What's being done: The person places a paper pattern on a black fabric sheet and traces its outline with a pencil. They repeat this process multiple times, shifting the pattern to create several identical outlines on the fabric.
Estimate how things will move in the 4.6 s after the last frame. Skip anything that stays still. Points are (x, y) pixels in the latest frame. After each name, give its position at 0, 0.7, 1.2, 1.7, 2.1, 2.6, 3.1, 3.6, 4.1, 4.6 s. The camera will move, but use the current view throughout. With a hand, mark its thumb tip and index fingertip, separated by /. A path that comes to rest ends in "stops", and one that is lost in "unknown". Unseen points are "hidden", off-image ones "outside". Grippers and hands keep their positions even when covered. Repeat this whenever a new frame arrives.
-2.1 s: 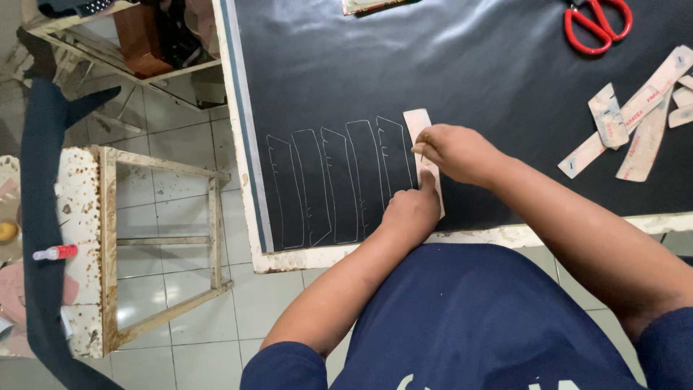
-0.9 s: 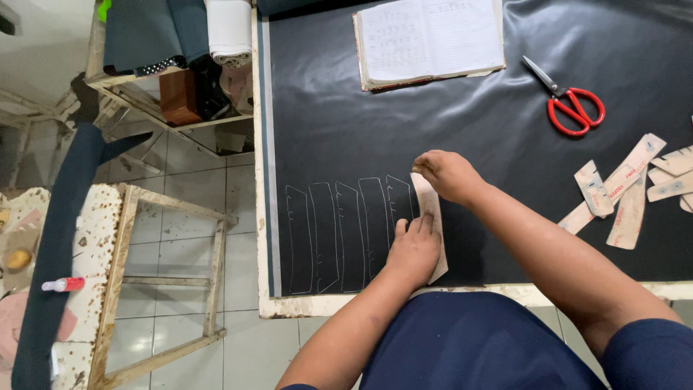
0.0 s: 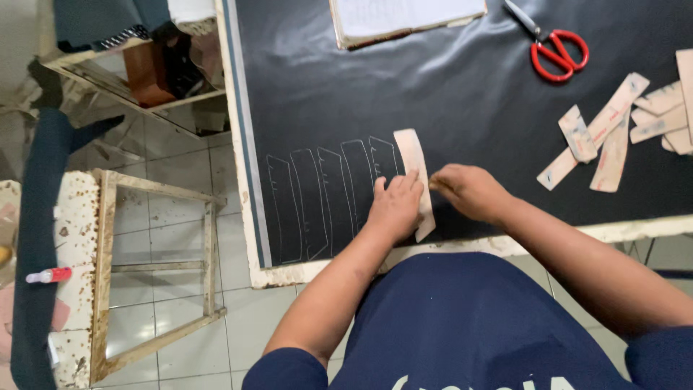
curved beige paper pattern with notches: (418, 182) (418, 181) (420, 182) (419, 181) (419, 181) (420, 180) (419, 183) (415, 186) (441, 173) (437, 180)
short yellow pencil: (435, 180) (442, 231) (426, 239) (425, 210) (422, 218) (420, 199) (415, 184) (443, 189) (478, 179) (463, 194)
left hand: (417, 214)/(420, 184) (418, 216)/(420, 180) (419, 211)/(420, 182) (408, 191)/(417, 186) (409, 187)/(419, 186) (407, 186)/(420, 183) (405, 185)/(422, 179) (409, 192)/(399, 185) (430, 170)/(433, 163) (430, 209)/(421, 170)
right hand: (434, 189)/(434, 184) (440, 237)/(439, 231) (431, 245)/(426, 239) (427, 214)/(426, 210) (421, 224)/(421, 219) (421, 203)/(421, 199) (416, 191)/(415, 186) (445, 193)/(433, 200) (473, 181)/(461, 190) (456, 200)/(454, 189)

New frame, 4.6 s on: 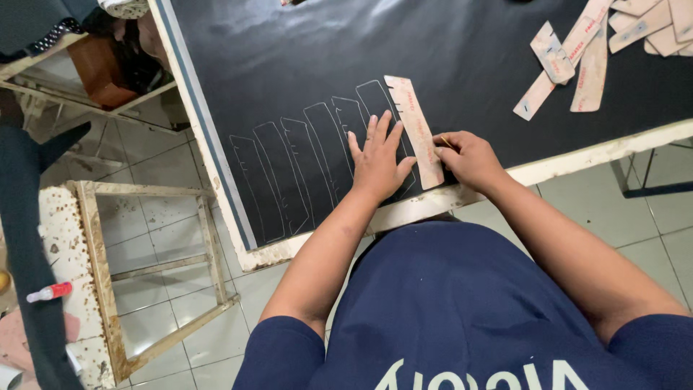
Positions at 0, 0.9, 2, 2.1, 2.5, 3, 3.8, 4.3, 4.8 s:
short yellow pencil: (445, 142) (451, 149) (450, 153) (451, 154) (451, 154) (412, 120) (405, 125) (404, 109) (402, 99)
left hand: (414, 163)/(399, 124) (419, 172)/(403, 124) (419, 171)/(414, 143) (419, 171)/(414, 142) (420, 170)/(415, 141) (430, 164)/(422, 142) (429, 172)/(430, 161) (424, 168)/(430, 160) (422, 166)/(430, 160)
right hand: (439, 149)/(436, 139) (444, 168)/(436, 143) (444, 171)/(437, 146) (445, 171)/(437, 146) (445, 173)/(438, 146) (412, 123)/(414, 115) (404, 129)/(409, 124) (403, 110)/(406, 107) (399, 102)/(402, 97)

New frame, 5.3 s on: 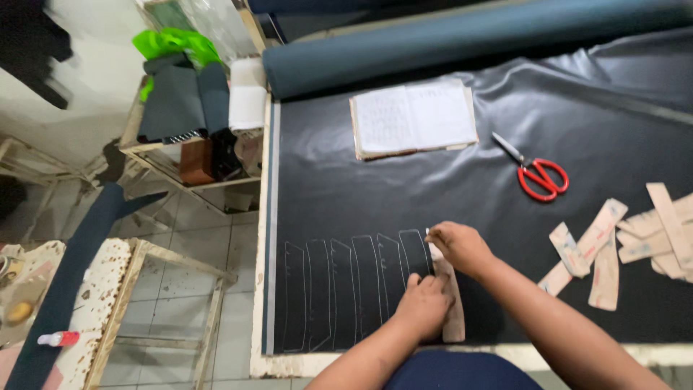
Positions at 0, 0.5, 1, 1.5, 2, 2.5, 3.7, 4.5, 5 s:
short yellow pencil: (431, 236) (433, 233) (434, 234) (428, 226) (451, 233) (469, 312) (453, 322) (440, 287) (474, 289)
left hand: (444, 312)/(449, 305) (443, 311)/(451, 303) (440, 312)/(450, 306) (439, 314)/(449, 305) (437, 312)/(448, 303) (440, 322)/(445, 301) (432, 285)/(449, 282) (424, 286)/(445, 281) (440, 287)/(428, 278)
right hand: (428, 239)/(430, 236) (431, 237)/(433, 234) (432, 238)/(434, 235) (425, 228)/(428, 226) (449, 235)/(450, 231) (469, 313)/(470, 309) (448, 325)/(453, 322) (441, 289)/(444, 287) (470, 300)/(460, 286)

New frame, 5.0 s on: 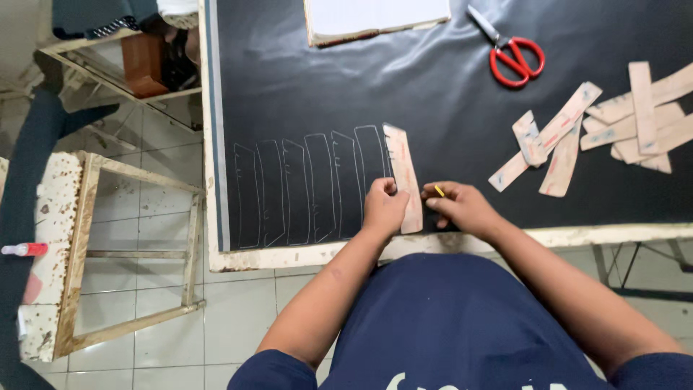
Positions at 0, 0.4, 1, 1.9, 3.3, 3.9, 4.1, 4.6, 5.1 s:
curved beige paper pattern with notches: (406, 178) (435, 153) (427, 170) (425, 170) stops
short yellow pencil: (439, 191) (446, 187) (451, 192) (449, 200) stops
left hand: (405, 190)/(394, 182) (413, 175)/(413, 172) (422, 219)/(415, 174) (420, 215)/(415, 172) outside (489, 177)/(486, 168) (487, 162)/(484, 154) (527, 211)/(530, 194) unknown
right hand: (433, 201)/(425, 189) (443, 194)/(432, 195) (437, 200)/(447, 187) (443, 214)/(438, 186) stops

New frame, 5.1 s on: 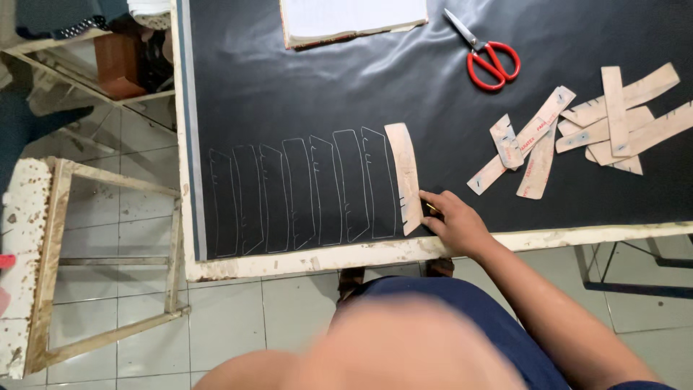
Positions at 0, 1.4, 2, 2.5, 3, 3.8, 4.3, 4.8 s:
short yellow pencil: (431, 207) (431, 207) (433, 206) (431, 206) (410, 173) (395, 145) (393, 118) (415, 119)
right hand: (426, 221)/(421, 193) (424, 220)/(421, 192) (425, 220)/(422, 192) (426, 221)/(423, 194) (408, 174)/(409, 172) (392, 149)/(397, 147) (391, 120)/(394, 118) (413, 120)/(415, 117)

